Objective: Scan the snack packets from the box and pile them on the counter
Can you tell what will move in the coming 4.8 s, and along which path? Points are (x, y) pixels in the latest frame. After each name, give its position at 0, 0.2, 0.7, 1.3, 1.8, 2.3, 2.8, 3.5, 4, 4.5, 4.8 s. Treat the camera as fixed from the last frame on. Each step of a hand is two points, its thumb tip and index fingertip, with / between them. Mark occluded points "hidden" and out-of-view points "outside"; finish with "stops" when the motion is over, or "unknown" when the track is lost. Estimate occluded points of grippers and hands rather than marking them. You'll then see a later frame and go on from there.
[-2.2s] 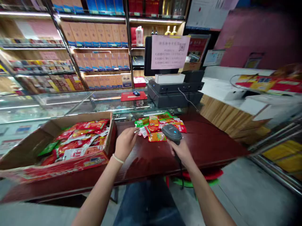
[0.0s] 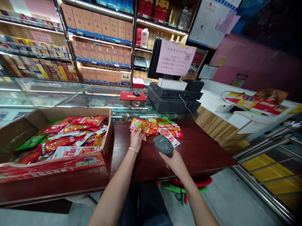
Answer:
gray handheld barcode scanner: (169, 147) (167, 148) (155, 139) (166, 139) (197, 146) (196, 146) (189, 146) (168, 141) (162, 143) (160, 145) (160, 145)
red and orange snack packet: (141, 126) (140, 121) (76, 141) stops
large white and red snack packet: (169, 137) (169, 137) (169, 137) (169, 137) (173, 138) (171, 142) (162, 150) (140, 131) (131, 134) (133, 130) (133, 130)
left hand: (142, 128)/(139, 126) (140, 123)/(138, 121) (74, 128)/(79, 115) (118, 126)/(120, 121) (165, 136)/(169, 132) (174, 149)/(170, 138) (158, 152)/(157, 143) (138, 131)/(137, 129) (126, 125)/(136, 128) (134, 129)/(132, 127) (135, 129)/(133, 127)

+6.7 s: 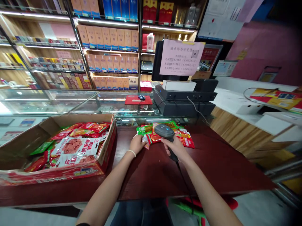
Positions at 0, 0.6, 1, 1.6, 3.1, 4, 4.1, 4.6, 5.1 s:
gray handheld barcode scanner: (165, 132) (156, 134) (154, 137) (160, 131) (178, 124) (157, 134) (156, 134) (160, 131) (168, 127)
small white and pink snack packet: (145, 143) (131, 130) (131, 131) (135, 122) (96, 127) stops
red and orange snack packet: (158, 129) (158, 129) (158, 129) hidden (158, 129) (140, 126) (141, 126) (141, 127) (118, 110)
left hand: (146, 142)/(144, 139) (133, 129)/(130, 129) (133, 129)/(133, 128) (132, 125)/(134, 120) (158, 134)/(161, 129) (140, 132)/(138, 126) (141, 133)/(139, 126) (142, 130)/(140, 128) (113, 114)/(114, 110)
right hand: (160, 138)/(164, 141) (152, 139)/(156, 141) (151, 143)/(153, 142) (155, 137)/(160, 143) (173, 126)/(175, 131) (154, 139)/(156, 133) (153, 140)/(155, 135) (156, 137)/(159, 139) (163, 132)/(164, 136)

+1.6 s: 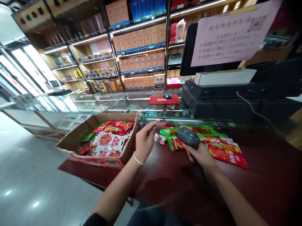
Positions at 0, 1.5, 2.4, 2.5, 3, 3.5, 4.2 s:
gray handheld barcode scanner: (188, 137) (217, 132) (184, 140) (183, 140) (188, 138) (201, 134) (212, 132)
small white and pink snack packet: (158, 125) (122, 125) stops
red and orange snack packet: hidden (187, 134) (164, 128) (166, 128) (166, 129) (141, 111) (112, 128)
left hand: (154, 128)/(157, 123) (186, 140)/(191, 134) (164, 135)/(162, 129) (165, 136)/(163, 128) (166, 133)/(164, 130) (134, 117)/(136, 112) (151, 127)/(153, 121)
right hand: (181, 144)/(188, 152) (209, 134)/(212, 139) (180, 146)/(183, 139) (179, 147)/(181, 141) (183, 144)/(187, 147) (193, 139)/(194, 144) (202, 135)/(204, 139)

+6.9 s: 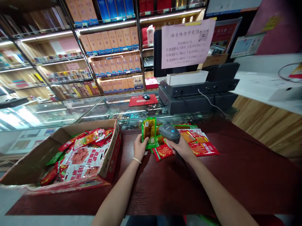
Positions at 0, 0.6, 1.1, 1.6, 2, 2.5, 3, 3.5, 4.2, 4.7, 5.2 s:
gray handheld barcode scanner: (183, 128) (168, 135) (172, 130) (176, 129) (187, 125) (206, 121) (212, 120) (179, 127) (168, 135) (176, 130) (175, 130)
green snack packet: (150, 132) (150, 132) (135, 120) (65, 149) (67, 159) stops
red and orange snack packet: (179, 139) (179, 139) (179, 139) (179, 139) (179, 139) (186, 137) (185, 136) (145, 133) (145, 132) (140, 122) (93, 136)
left hand: (148, 138)/(146, 135) (147, 138)/(146, 135) (123, 134)/(120, 126) (80, 144)/(80, 136) (145, 137)/(146, 132) (183, 143)/(181, 136) (177, 136)/(178, 135) (147, 138)/(146, 135) (147, 138)/(145, 135) (130, 134)/(131, 124) (97, 136)/(98, 128)

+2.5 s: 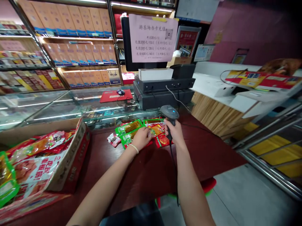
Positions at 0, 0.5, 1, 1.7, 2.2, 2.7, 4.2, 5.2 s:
gray handheld barcode scanner: (170, 114) (174, 113) (148, 121) (138, 130) (145, 124) (144, 125) (151, 121) (138, 130)
red and orange snack packet: (156, 130) (155, 130) (117, 130) (117, 130) (107, 119) (42, 142) (29, 153) (29, 153)
red and orange snack packet: (140, 137) (140, 137) (140, 137) (140, 137) (140, 137) (140, 137) (117, 132) (120, 130)
left hand: (153, 136)/(152, 130) (148, 130)/(149, 129) (118, 135)/(117, 133) (118, 136)/(117, 132) (89, 134)/(91, 123) (40, 142)/(42, 131) (119, 132)/(118, 131) (120, 136)/(117, 132)
right hand: (164, 120)/(166, 121) (168, 119)/(168, 120) (145, 129)/(148, 129) (135, 138)/(137, 135) (141, 133)/(143, 132) (140, 133)/(143, 133) (147, 128)/(150, 129) (135, 138)/(138, 136)

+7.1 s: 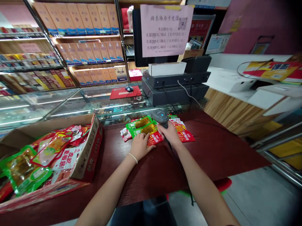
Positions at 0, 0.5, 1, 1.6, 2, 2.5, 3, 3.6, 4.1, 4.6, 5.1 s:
gray handheld barcode scanner: (157, 120) (162, 117) (158, 119) (150, 126) (148, 131) (155, 124) (151, 127) (156, 121) (164, 117) (165, 116) (158, 119)
long red snack packet: (155, 139) (140, 132) (129, 131) (122, 126) (123, 128) (101, 117) (58, 141) (61, 140) stops
green snack packet: (145, 130) (145, 130) (145, 130) (145, 130) (145, 130) (145, 130) (145, 130) (145, 130) (149, 131) (133, 126) (120, 127)
left hand: (155, 146)/(151, 135) (137, 132)/(136, 131) (124, 128)/(132, 124) (126, 128)/(124, 128) (129, 130)/(128, 130) (105, 126)/(105, 123) (67, 147)/(72, 136) (127, 134)/(130, 127) (151, 140)/(147, 129) (133, 128)/(132, 127) (127, 127)/(126, 129)

